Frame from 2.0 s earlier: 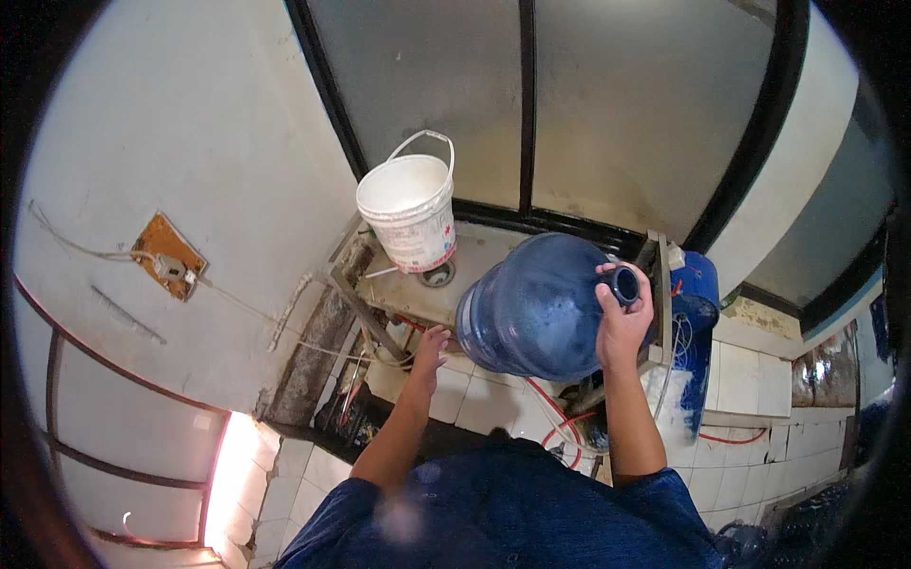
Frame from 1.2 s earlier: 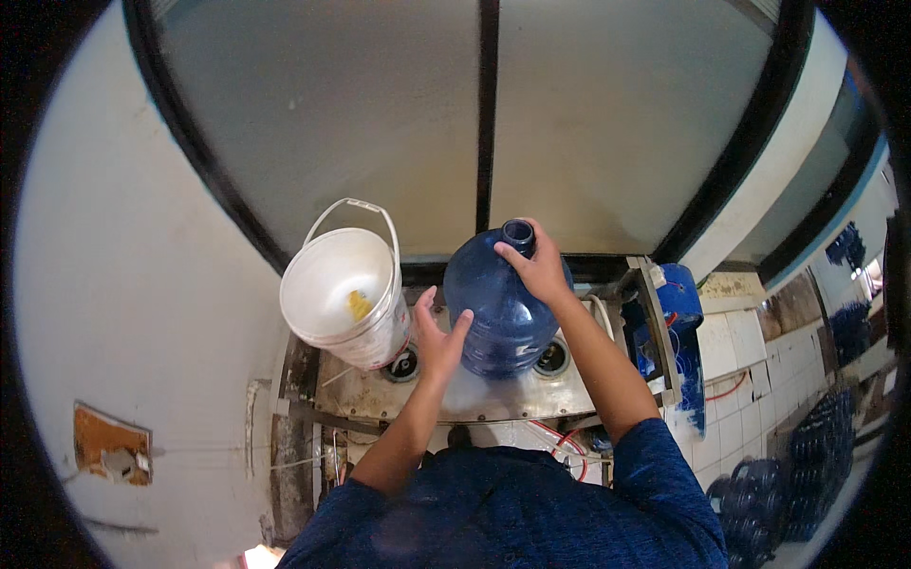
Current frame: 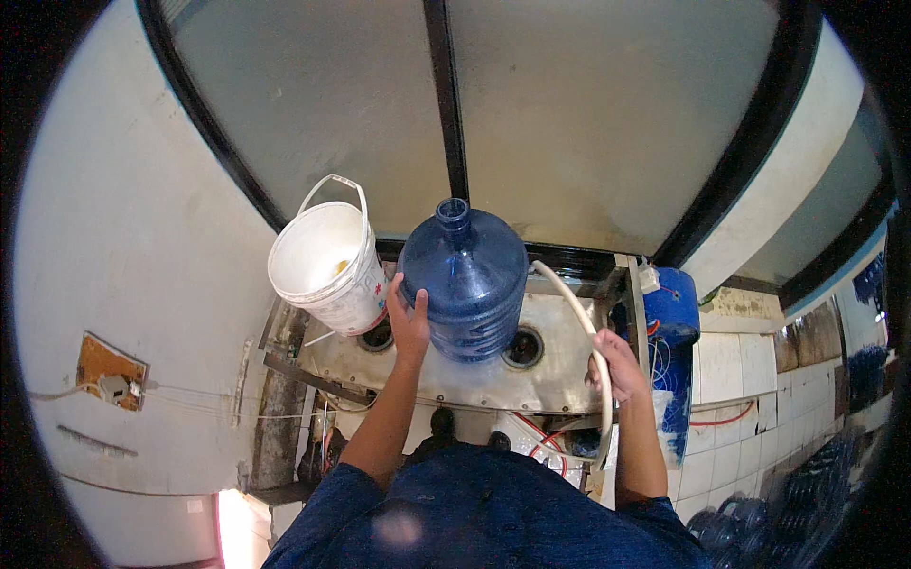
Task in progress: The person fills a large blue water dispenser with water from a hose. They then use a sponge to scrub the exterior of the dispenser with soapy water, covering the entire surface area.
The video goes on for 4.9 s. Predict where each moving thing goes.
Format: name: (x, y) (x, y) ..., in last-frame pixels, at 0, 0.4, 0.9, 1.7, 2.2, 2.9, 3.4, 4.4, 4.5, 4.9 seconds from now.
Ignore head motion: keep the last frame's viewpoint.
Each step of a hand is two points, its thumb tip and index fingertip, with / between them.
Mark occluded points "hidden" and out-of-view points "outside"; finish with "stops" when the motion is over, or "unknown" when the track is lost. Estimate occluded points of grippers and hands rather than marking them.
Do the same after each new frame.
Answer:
white water hose: (589, 327) (552, 336) (409, 385) (404, 400) (419, 398) (514, 338) (520, 298) (531, 267) (524, 273) (519, 273)
left hand: (423, 291)/(400, 275) (414, 307)/(417, 313) (393, 303)/(390, 318) (415, 357)/(427, 372) (429, 354)/(441, 369) (492, 273)/(507, 288) (478, 252)/(484, 267) (494, 221)/(477, 202) (498, 228)/(483, 201) (482, 216)/(454, 184)
right hand: (599, 339)/(594, 343) (563, 383)/(549, 369) (442, 429)/(431, 414) (404, 287)/(395, 289) (388, 301)/(395, 322) (529, 304)/(509, 298) (550, 347)/(548, 320) (562, 336)/(568, 310) (559, 337)/(566, 311) (555, 336)/(557, 310)

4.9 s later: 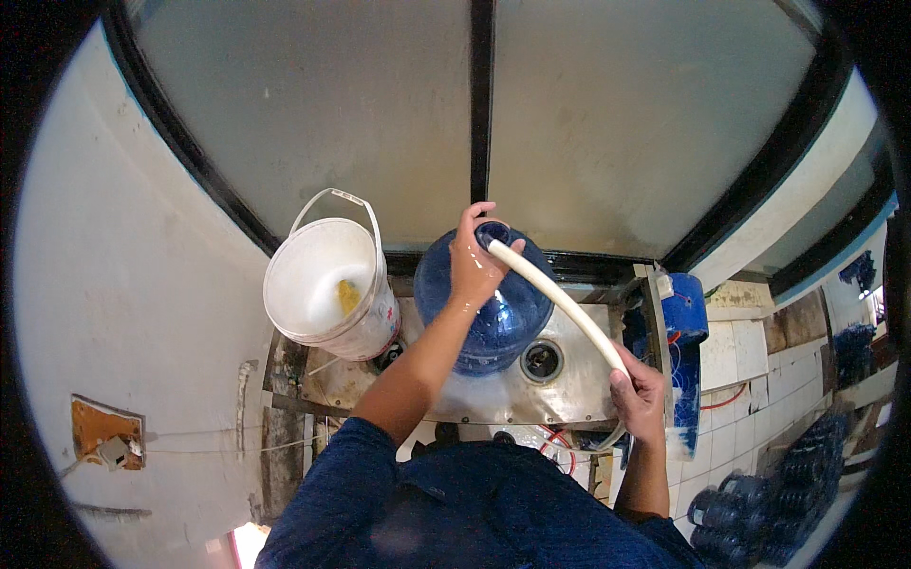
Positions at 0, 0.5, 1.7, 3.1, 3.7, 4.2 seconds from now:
white water hose: (572, 309) (572, 338) (571, 336) (563, 326) (577, 334) (565, 338)
left hand: (523, 242)/(491, 206) (411, 302)/(413, 285) (461, 293)/(446, 250) (455, 292)/(434, 253) (443, 366)/(451, 373) (573, 401)/(585, 396)
right hand: (611, 372)/(609, 343) (611, 385)/(608, 362) (614, 387)/(609, 364) (602, 388)/(598, 360) (602, 393)/(600, 371) (591, 397)/(589, 373)

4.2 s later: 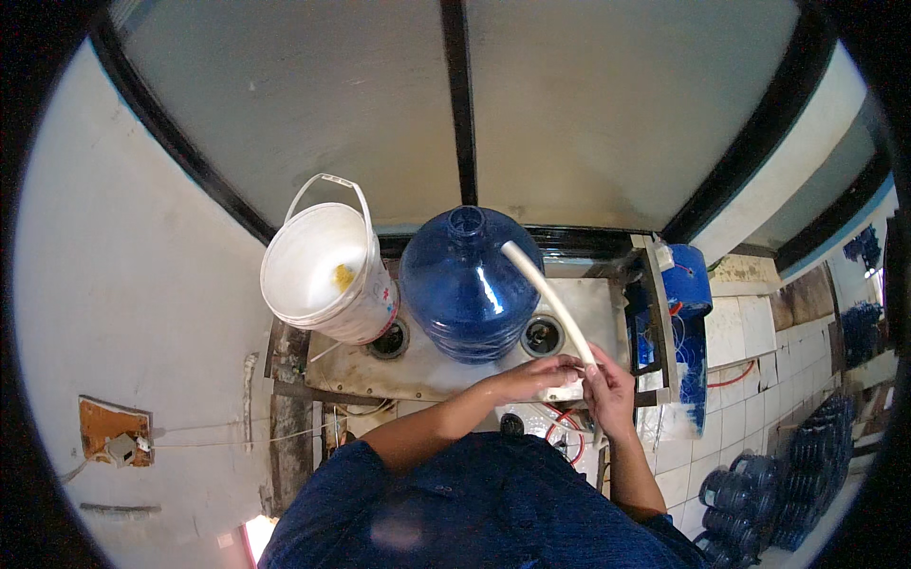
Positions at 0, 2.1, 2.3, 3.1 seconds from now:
white water hose: (559, 309) (607, 325) (610, 331) (606, 315)
right hand: (588, 369)/(586, 344) (595, 314)/(602, 296) (600, 329)/(615, 307) (602, 346)/(619, 324)

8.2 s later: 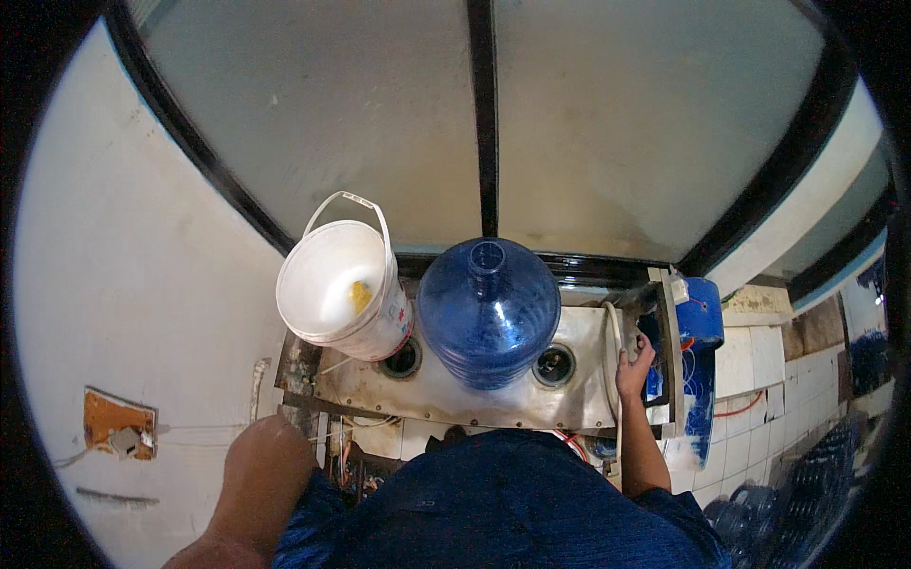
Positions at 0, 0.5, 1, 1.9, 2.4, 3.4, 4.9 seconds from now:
large blue water jug: (488, 310) (488, 310) (488, 310) (495, 308) (491, 310) (492, 309) (515, 303)
white water hose: (618, 346) (611, 348) (607, 322) (565, 336) (550, 344) (566, 317) (572, 310)
right hand: (624, 352)/(642, 334) (613, 320)/(627, 314) (603, 308)/(599, 309) (589, 409)/(588, 380) (572, 406)/(577, 372) (592, 375)/(594, 338) (596, 363)/(595, 328)

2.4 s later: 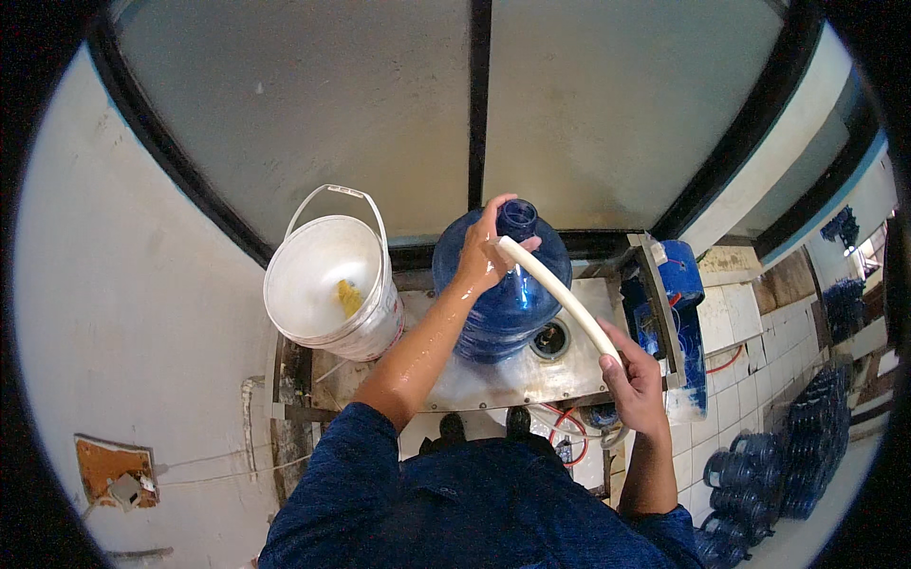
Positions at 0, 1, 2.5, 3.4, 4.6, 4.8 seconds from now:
large blue water jug: (503, 284) (505, 283) (524, 276) (530, 278) (510, 317) (518, 316)
white water hose: (572, 304) (581, 279) (585, 273) (601, 293) (622, 306) (582, 313)
left hand: (539, 240)/(512, 203) (531, 241)/(522, 187) (544, 208)/(529, 191) (551, 240)/(523, 197) (417, 358)/(412, 331) (449, 307)/(437, 288)
right hand: (602, 359)/(600, 328) (613, 329)/(608, 296) (614, 319)/(607, 288) (625, 334)/(624, 308) (634, 333)/(632, 318) (609, 347)/(603, 330)

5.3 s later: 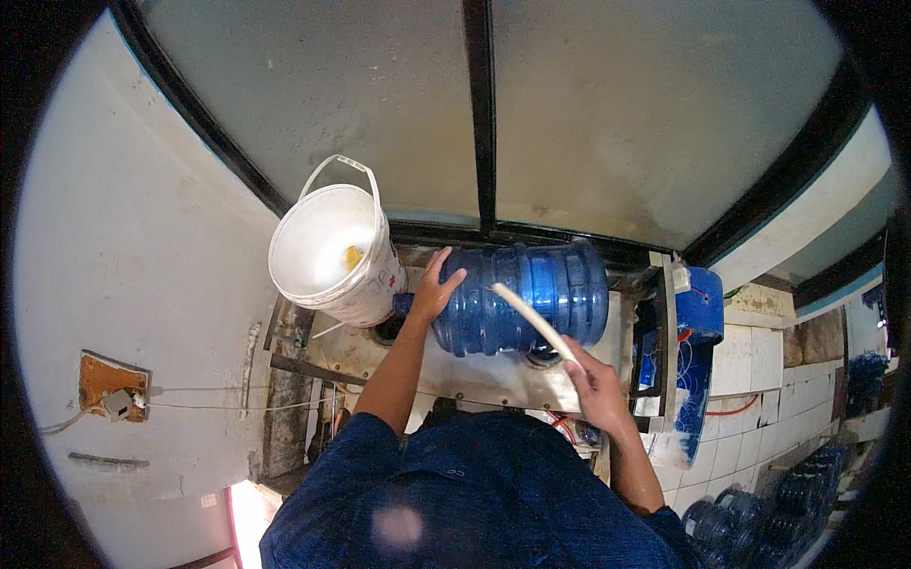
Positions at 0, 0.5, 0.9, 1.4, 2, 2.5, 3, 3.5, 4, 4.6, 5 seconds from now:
white water hose: (541, 324) (613, 315) (516, 329) (556, 316) (508, 319) (543, 316) (565, 326) (521, 319) (618, 317) (483, 336) (587, 319)
left hand: (464, 273)/(447, 248) (431, 347)/(427, 285) (427, 328)/(423, 285) (470, 263)/(462, 250) (469, 272)/(461, 245) (424, 347)/(421, 318) (434, 294)/(433, 270) (443, 305)/(428, 271) (410, 326)/(406, 312) (444, 273)/(430, 255) (431, 347)/(421, 289)
right hand: (568, 363)/(566, 339) (632, 352)/(632, 336) (544, 368)/(541, 345) (576, 361)/(580, 335) (536, 354)/(531, 328) (567, 354)/(568, 330) (588, 365)/(589, 341) (548, 356)/(545, 329) (629, 350)/(633, 329) (523, 371)/(513, 341) (609, 357)/(609, 336)

